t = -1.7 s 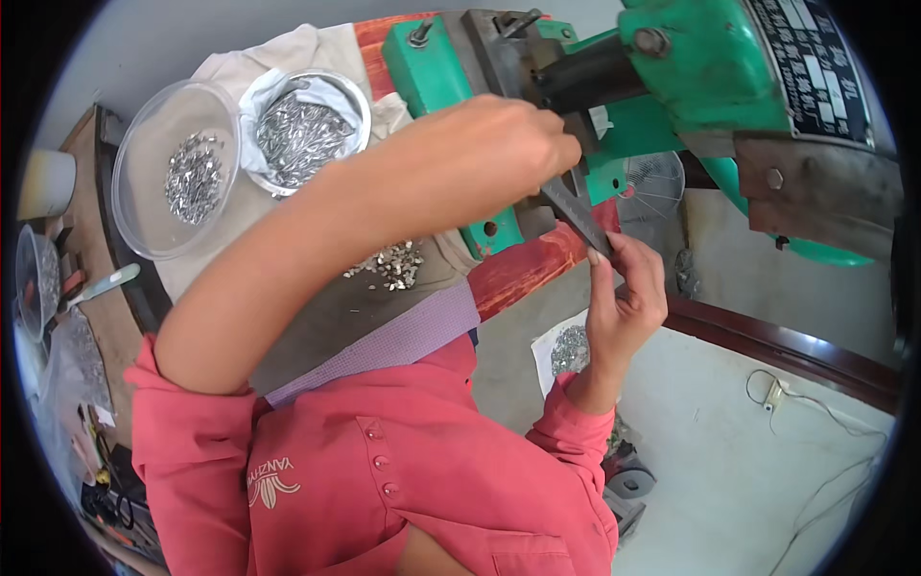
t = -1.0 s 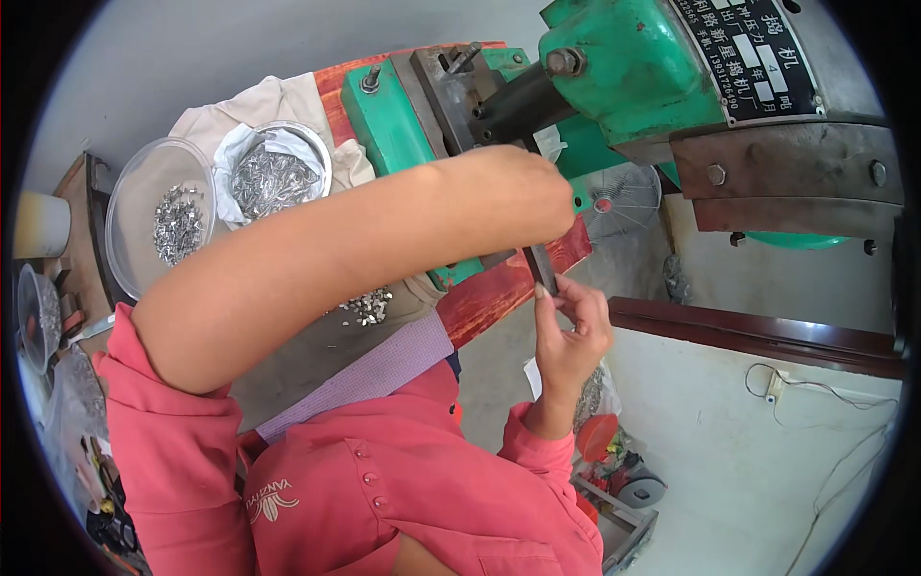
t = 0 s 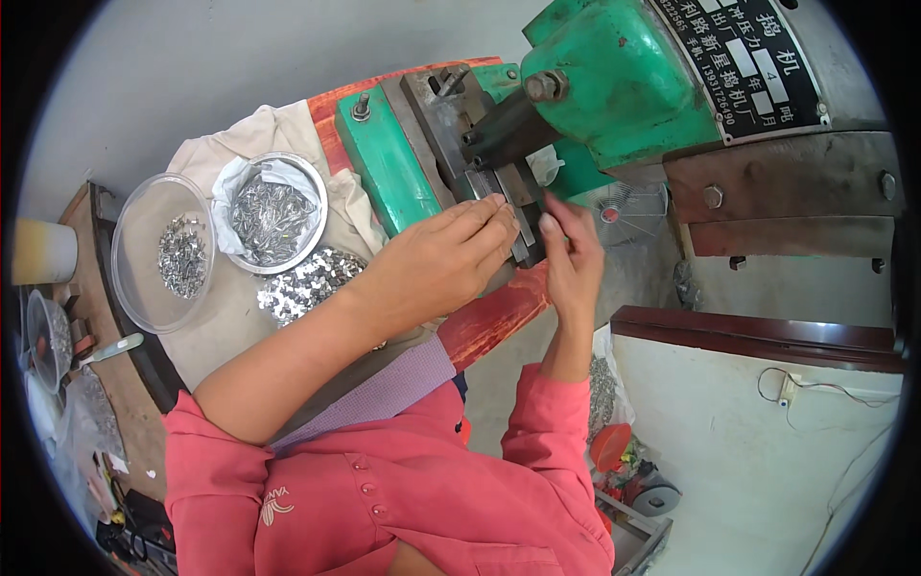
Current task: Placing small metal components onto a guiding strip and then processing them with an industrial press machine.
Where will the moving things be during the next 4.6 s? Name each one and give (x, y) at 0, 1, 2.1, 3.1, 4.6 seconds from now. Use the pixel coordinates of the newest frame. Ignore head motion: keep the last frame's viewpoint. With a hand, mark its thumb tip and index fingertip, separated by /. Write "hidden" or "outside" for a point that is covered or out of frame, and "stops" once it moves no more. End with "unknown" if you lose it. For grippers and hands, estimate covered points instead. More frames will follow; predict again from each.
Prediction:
slotted metal guide strip: (501, 213) (498, 211) (506, 193) (476, 191) (495, 219)
plain dark metal bar: (515, 210) (512, 208) (519, 195) (489, 191) (506, 215)
green press handwheel: (794, 255) (794, 255) (737, 218) (674, 186) hidden
right hand: (541, 221)/(543, 195) (630, 219)/(635, 203) unknown

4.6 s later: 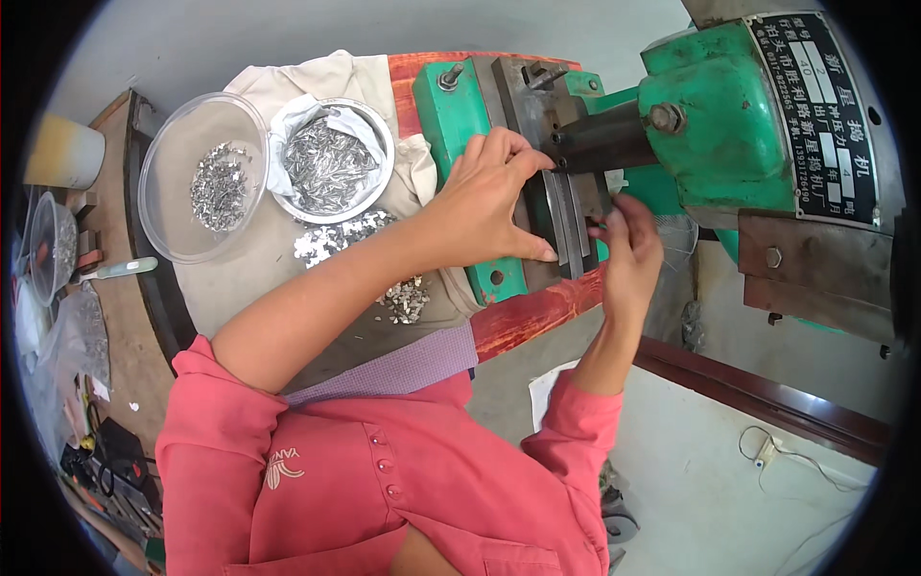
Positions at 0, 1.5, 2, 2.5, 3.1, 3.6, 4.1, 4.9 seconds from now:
slotted metal guide strip: (560, 222) (228, 68) (416, 379) (349, 392) (301, 348) (312, 354) (341, 354) (372, 367)
plain dark metal bar: (574, 220) (290, 180) (499, 327) (481, 318) (471, 318) stops
left hand: (541, 257)/(548, 161) (194, 107)/(204, 93) (388, 379)/(385, 377) (324, 376)/(321, 382) (276, 332)/(277, 342) (291, 334)/(293, 346) (333, 348)/(321, 350) (304, 291)/(299, 282)
right hand: (606, 216)/(601, 205) (327, 164)/(340, 142) (528, 322)/(522, 320) (475, 325)/(490, 319) (372, 348)/(380, 343) (386, 297)/(392, 293) (378, 366)/(367, 342) (379, 315)/(372, 304)

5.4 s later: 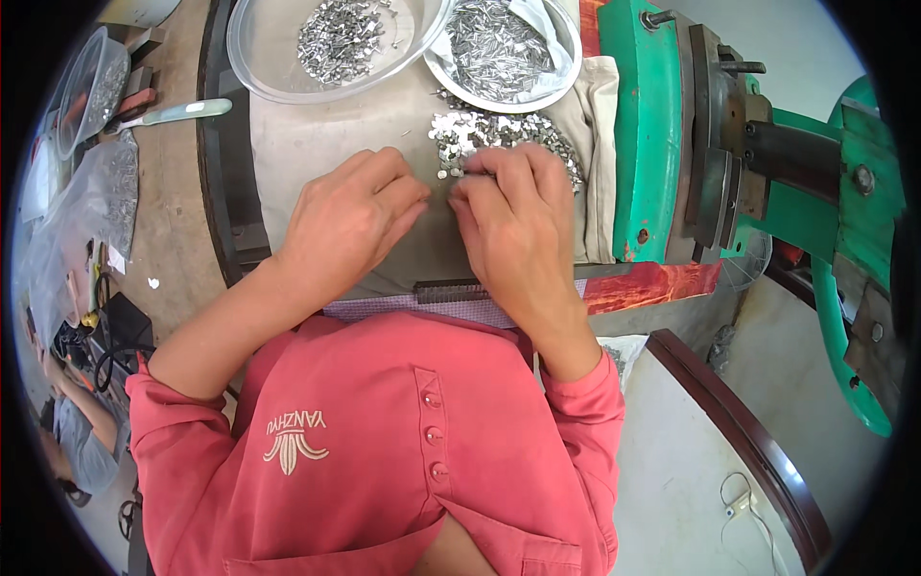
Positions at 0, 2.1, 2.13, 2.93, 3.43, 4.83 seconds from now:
slotted metal guide strip: (468, 291) (447, 276) (447, 275) (448, 278) (471, 281) (471, 281)
left hand: (410, 208)/(409, 198) (418, 290)/(420, 266) (417, 290)/(420, 267) (429, 265)/(434, 252) (450, 248)/(448, 239) (430, 284)/(424, 277)
right hand: (465, 206)/(469, 189) (460, 291)/(467, 280) (465, 286)/(473, 275) (463, 290)/(472, 283) (490, 236)/(490, 226) (484, 234)/(487, 227)

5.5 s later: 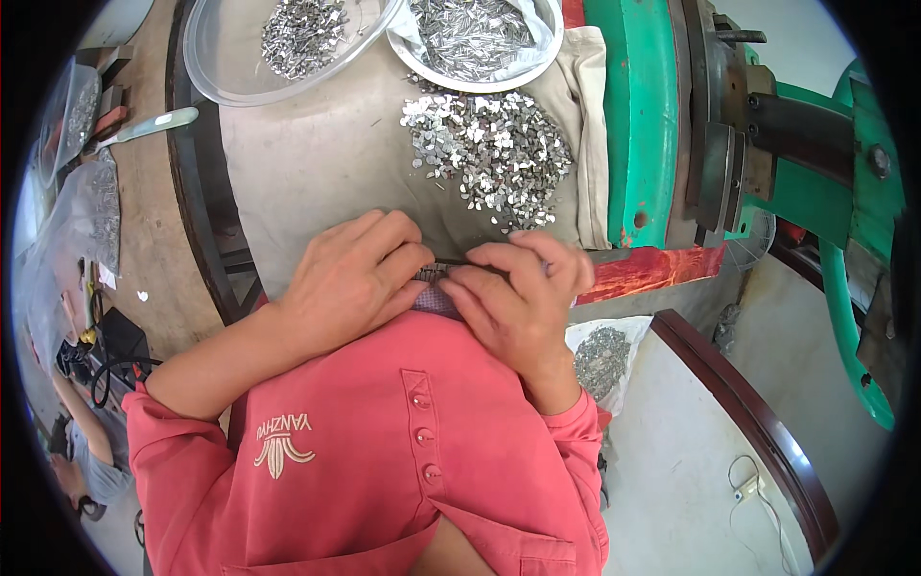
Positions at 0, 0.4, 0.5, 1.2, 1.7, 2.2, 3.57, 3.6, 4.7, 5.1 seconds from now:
slotted metal guide strip: (439, 271) (454, 283) (454, 283) (454, 283) (454, 283) (451, 285) (461, 282) (461, 282) (462, 282) (453, 279)
left hand: (412, 288)/(416, 264) (396, 236)/(395, 218) (390, 192)/(392, 179) (393, 200)/(394, 187) (404, 267)/(403, 256) (426, 287)/(421, 278) (427, 288)/(429, 277) (425, 288)/(429, 277) (422, 293)/(426, 278) (412, 292)/(416, 278)
right hand: (456, 281)/(465, 274) (471, 210)/(477, 204) (470, 216)/(477, 212) (490, 255)/(490, 247) (466, 255)/(462, 246) (471, 289)/(473, 280) (479, 291)/(483, 283) (483, 287)/(486, 278) (484, 289)/(493, 281) (466, 296)/(467, 289)

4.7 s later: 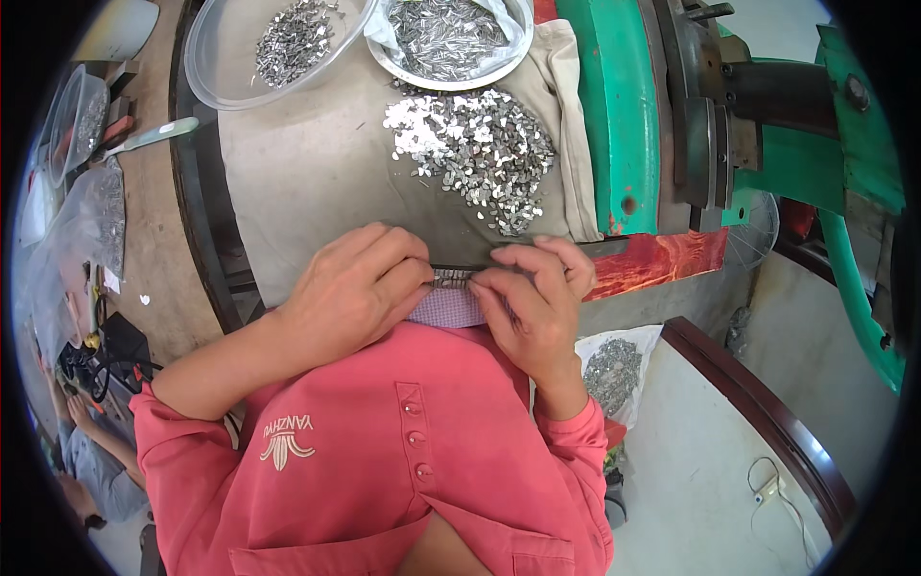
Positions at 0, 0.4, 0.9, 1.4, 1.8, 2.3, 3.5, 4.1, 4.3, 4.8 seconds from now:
slotted metal guide strip: (450, 278) (441, 275) (446, 276) (445, 277) (445, 277) (445, 277) (436, 283) (451, 279) (450, 284) (425, 283)
left hand: (414, 294)/(416, 277) (403, 292)/(406, 276) (411, 288)/(411, 278) (378, 229)/(381, 212) (399, 233)/(395, 214) (402, 266)/(400, 255) (407, 307)/(413, 281) (426, 297)/(432, 287) (428, 296)/(428, 284) (418, 203)/(425, 187)
right hand: (477, 289)/(485, 279) (459, 296)/(458, 287) (474, 277)/(471, 264) (479, 225)/(475, 214) (485, 220)/(484, 209) (484, 249)/(489, 241) (485, 227)/(487, 219) (473, 295)/(475, 284) (492, 249)/(496, 236) (501, 231)/(502, 222)

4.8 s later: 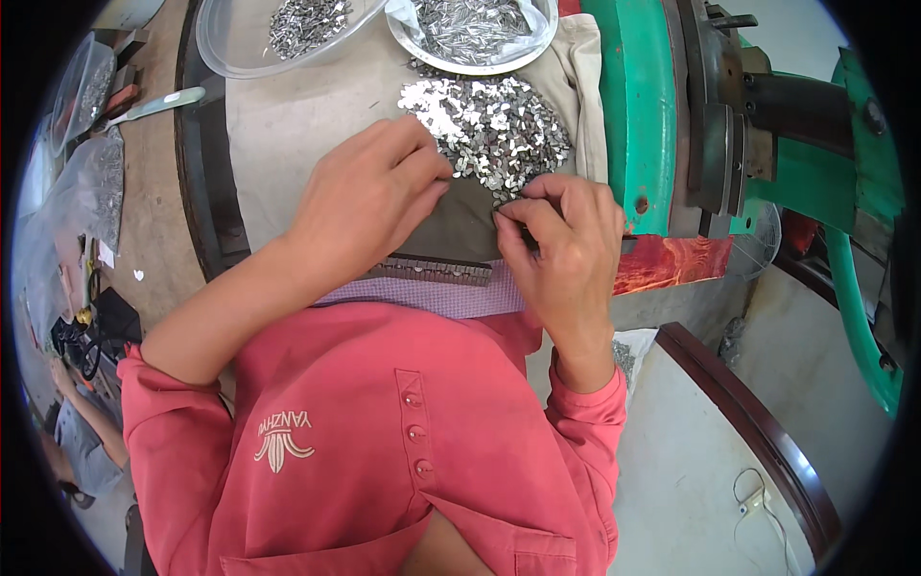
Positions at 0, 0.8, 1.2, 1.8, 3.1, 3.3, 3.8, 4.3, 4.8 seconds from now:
slotted metal guide strip: (432, 271) (432, 271) (432, 271) (463, 272) (431, 269) (432, 271) (434, 270) (415, 271) (415, 268)
left hand: (428, 187)/(436, 172) (418, 201)/(422, 193) (447, 259)/(448, 250) (449, 289)/(454, 269) (403, 288)/(400, 266) (407, 287)/(404, 270) (397, 285)/(393, 262) (388, 289)/(386, 265) (373, 287)/(370, 259)
right hand: (510, 221)/(512, 212) (483, 287)/(488, 278) (507, 290)/(515, 277) (498, 293)/(505, 280) (465, 288)/(464, 276) (464, 289)/(466, 275) (476, 292)/(478, 282) (451, 291)/(450, 278) (454, 290)/(460, 266)

